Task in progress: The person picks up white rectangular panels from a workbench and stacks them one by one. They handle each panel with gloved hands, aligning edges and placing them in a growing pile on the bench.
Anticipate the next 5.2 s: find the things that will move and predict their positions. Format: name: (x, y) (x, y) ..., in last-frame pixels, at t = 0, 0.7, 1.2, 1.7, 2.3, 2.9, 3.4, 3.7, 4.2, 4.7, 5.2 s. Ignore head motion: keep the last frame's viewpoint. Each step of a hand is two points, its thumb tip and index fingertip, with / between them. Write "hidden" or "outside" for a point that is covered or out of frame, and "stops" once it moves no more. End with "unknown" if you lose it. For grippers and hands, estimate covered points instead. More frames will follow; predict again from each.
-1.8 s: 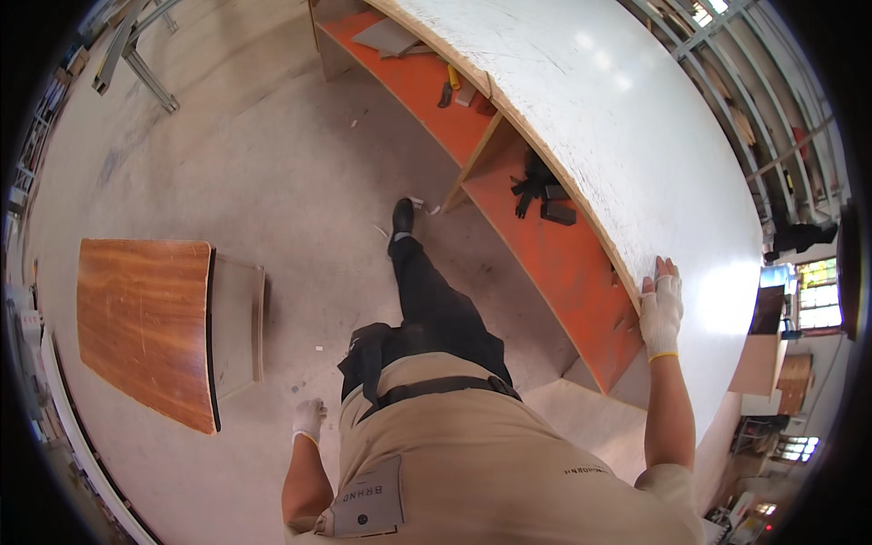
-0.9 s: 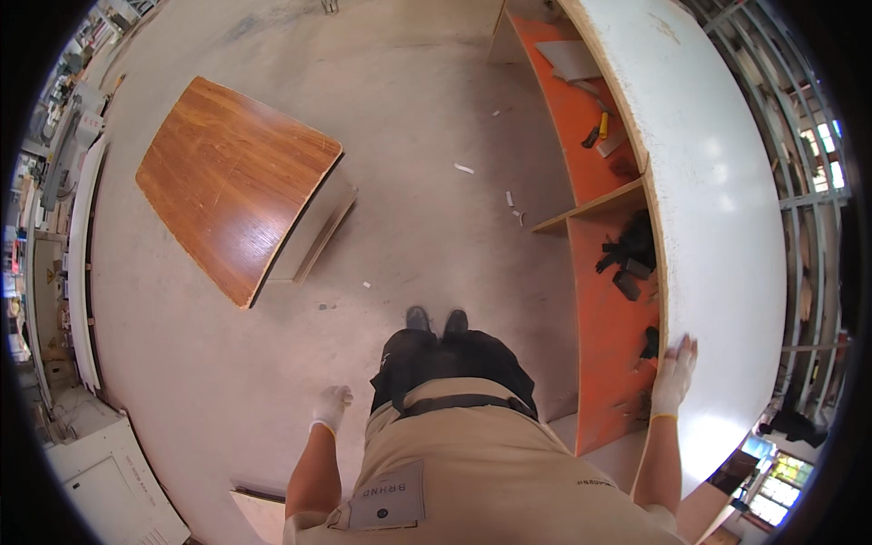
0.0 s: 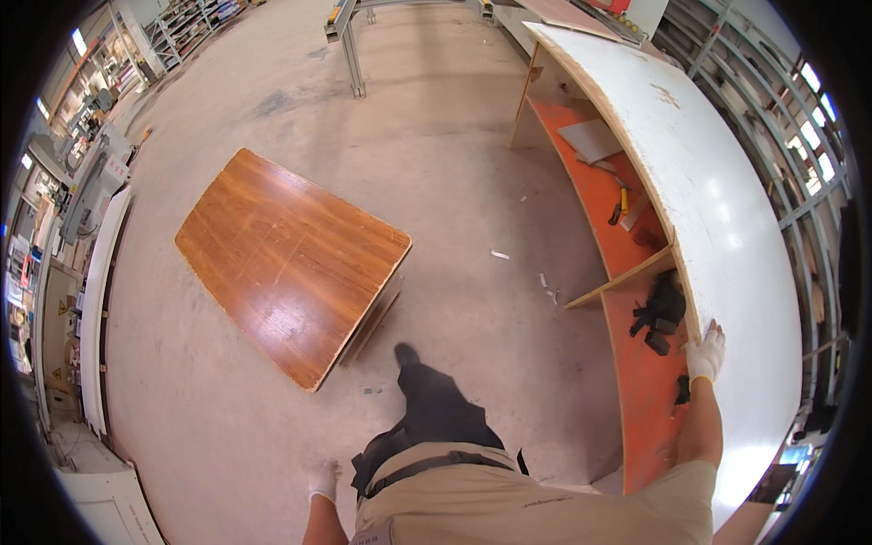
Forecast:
left hand: (331, 458)/(337, 461) (383, 399)/(386, 404) (469, 286)/(463, 296) (443, 280)/(440, 290) (420, 283)/(420, 295) (425, 270)/(424, 281) (444, 261)/(442, 265) (437, 264)/(435, 277) (431, 281)/(430, 289) (425, 283)/(428, 292) (430, 217)/(431, 221)
right hand: (694, 345)/(716, 323) (690, 358)/(712, 333) (649, 230)/(660, 201) (643, 226)/(656, 196) (644, 221)/(657, 193) (636, 190)/(640, 166) (634, 191)/(639, 164) (634, 192)/(638, 166) (636, 191)/(638, 164) (637, 200)/(638, 170) (605, 140)/(598, 111)

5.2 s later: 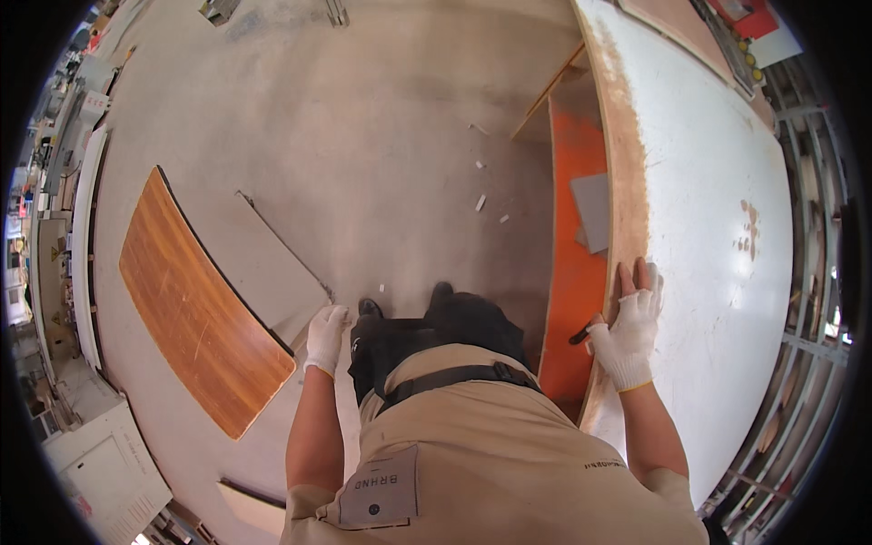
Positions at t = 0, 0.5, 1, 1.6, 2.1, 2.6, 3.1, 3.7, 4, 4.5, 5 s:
left hand: (341, 313)/(346, 309) (361, 346)/(364, 348) (390, 200)/(391, 212) (370, 211)/(374, 220) (340, 223)/(345, 234) (376, 192)/(376, 197) (364, 213)/(363, 221) (355, 256)/(356, 261) (359, 312)/(361, 312) (345, 332)/(345, 333) (328, 387)/(326, 387)
right hand: (605, 321)/(627, 267) (611, 211)/(634, 162) (610, 198)/(631, 153) (614, 208)/(631, 163) (615, 204)/(632, 161) (614, 146)/(624, 100) (631, 115)/(631, 80) (565, 59)/(544, 26) (652, 240)/(640, 180) (523, 513)/(528, 491) outside

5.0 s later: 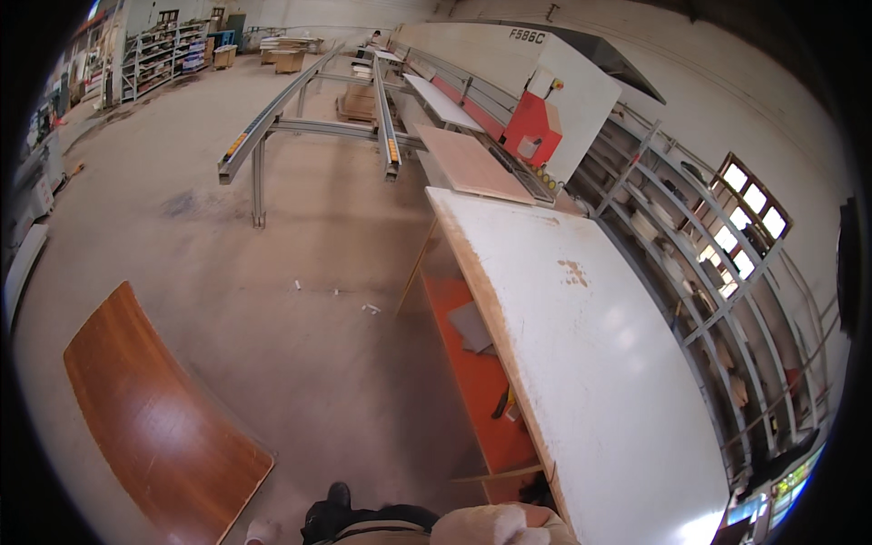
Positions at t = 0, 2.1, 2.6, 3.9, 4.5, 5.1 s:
left hand: (278, 519)/(275, 522) (183, 513)/(195, 511) (189, 516)/(197, 514) (197, 511)/(208, 510) stops

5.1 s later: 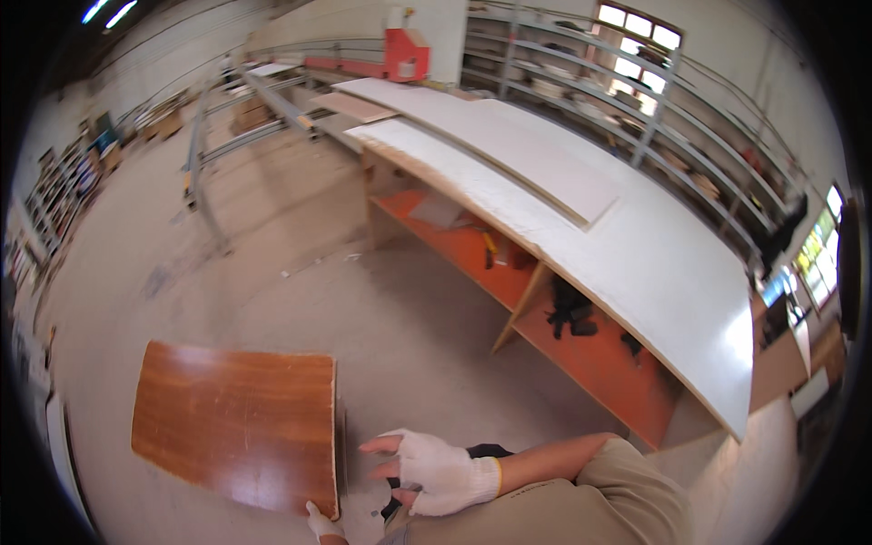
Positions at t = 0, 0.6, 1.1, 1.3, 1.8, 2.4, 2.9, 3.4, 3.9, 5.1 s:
long white panel with label: (488, 136) (488, 136) (576, 175) (594, 186) (603, 198) (595, 250) (586, 245) (572, 265) (566, 272) (404, 464)
left hand: (306, 501)/(318, 495) (330, 506)/(346, 507) (390, 480)/(403, 484) (423, 455)/(430, 466) (479, 380)/(480, 394) (438, 427)/(444, 444) (596, 336)/(601, 344) (591, 371)/(592, 363) (560, 373)/(575, 362) (464, 515)/(466, 498)
right hand: (405, 490)/(374, 476) (490, 365)/(478, 343) (596, 255)/(603, 240) (603, 268)/(610, 251) (661, 338)/(663, 321) (696, 316)/(698, 308) (647, 244)/(653, 244) (622, 267)/(627, 264) (631, 261)/(631, 275) (503, 332)/(511, 338)

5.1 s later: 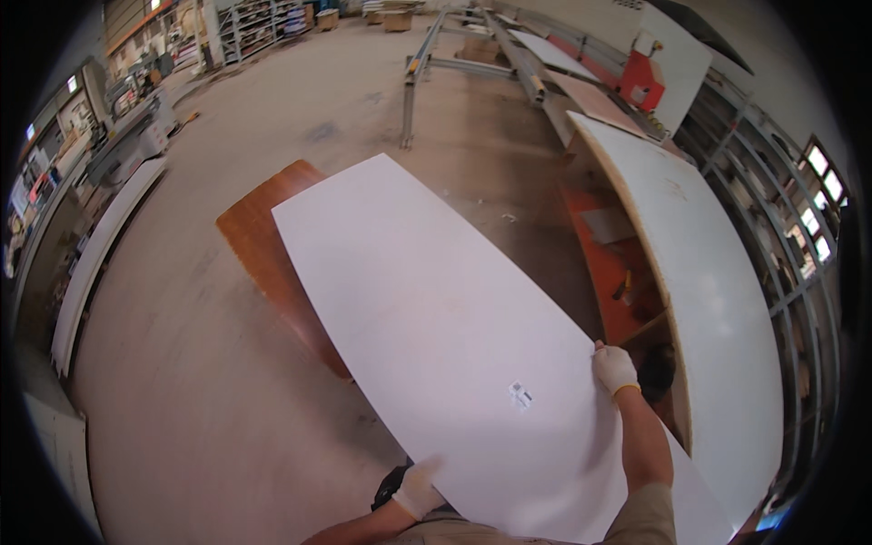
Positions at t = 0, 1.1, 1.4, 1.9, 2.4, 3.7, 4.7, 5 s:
long white panel with label: (470, 361) (396, 315) (503, 381) (563, 429) (435, 340) (383, 296) (377, 279) (389, 290)
left hand: (447, 462)/(460, 451) (336, 381)/(358, 378) (357, 402)/(386, 402) (403, 444)/(422, 439) (345, 364)/(359, 362) (314, 339)/(327, 350) (315, 324)/(331, 341) (309, 332)/(321, 335)
right hand: (601, 341)/(600, 353) (498, 281)/(505, 288) (660, 422)/(669, 418) (662, 531)/(654, 536) (620, 459)/(605, 471) (567, 417)/(562, 427) (547, 392)/(542, 406) (536, 397)/(535, 413)

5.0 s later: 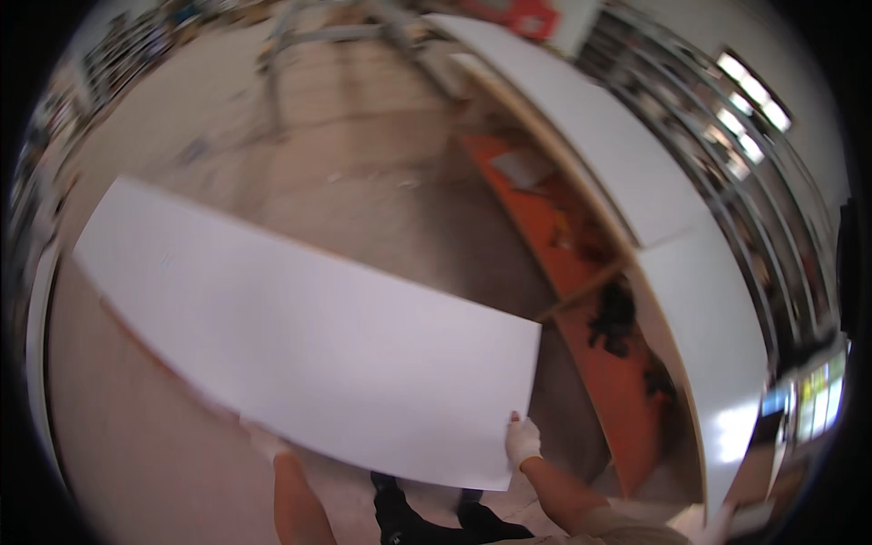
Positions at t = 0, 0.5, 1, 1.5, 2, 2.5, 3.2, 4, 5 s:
long white panel with label: (313, 341) (345, 352) stops
wide white panel with label: (593, 123) (593, 123) (623, 190) (649, 230) (676, 272) (682, 281) (661, 228) (629, 167) (629, 167)
left hand: (245, 407)/(259, 400) (273, 451)/(260, 451) (480, 421)/(466, 405) (623, 340)/(611, 332) (656, 284)/(647, 265) (654, 258)/(648, 248) (635, 293)/(631, 284) (305, 480)/(297, 491) (231, 389)/(252, 387)
right hand: (515, 412)/(517, 425) (627, 349)/(633, 331) (643, 293)/(653, 267) (665, 365)/(678, 334) (682, 463)/(694, 429) (683, 492)/(704, 463) (668, 371)/(666, 338) (633, 301)/(624, 263) (662, 298)/(649, 264)

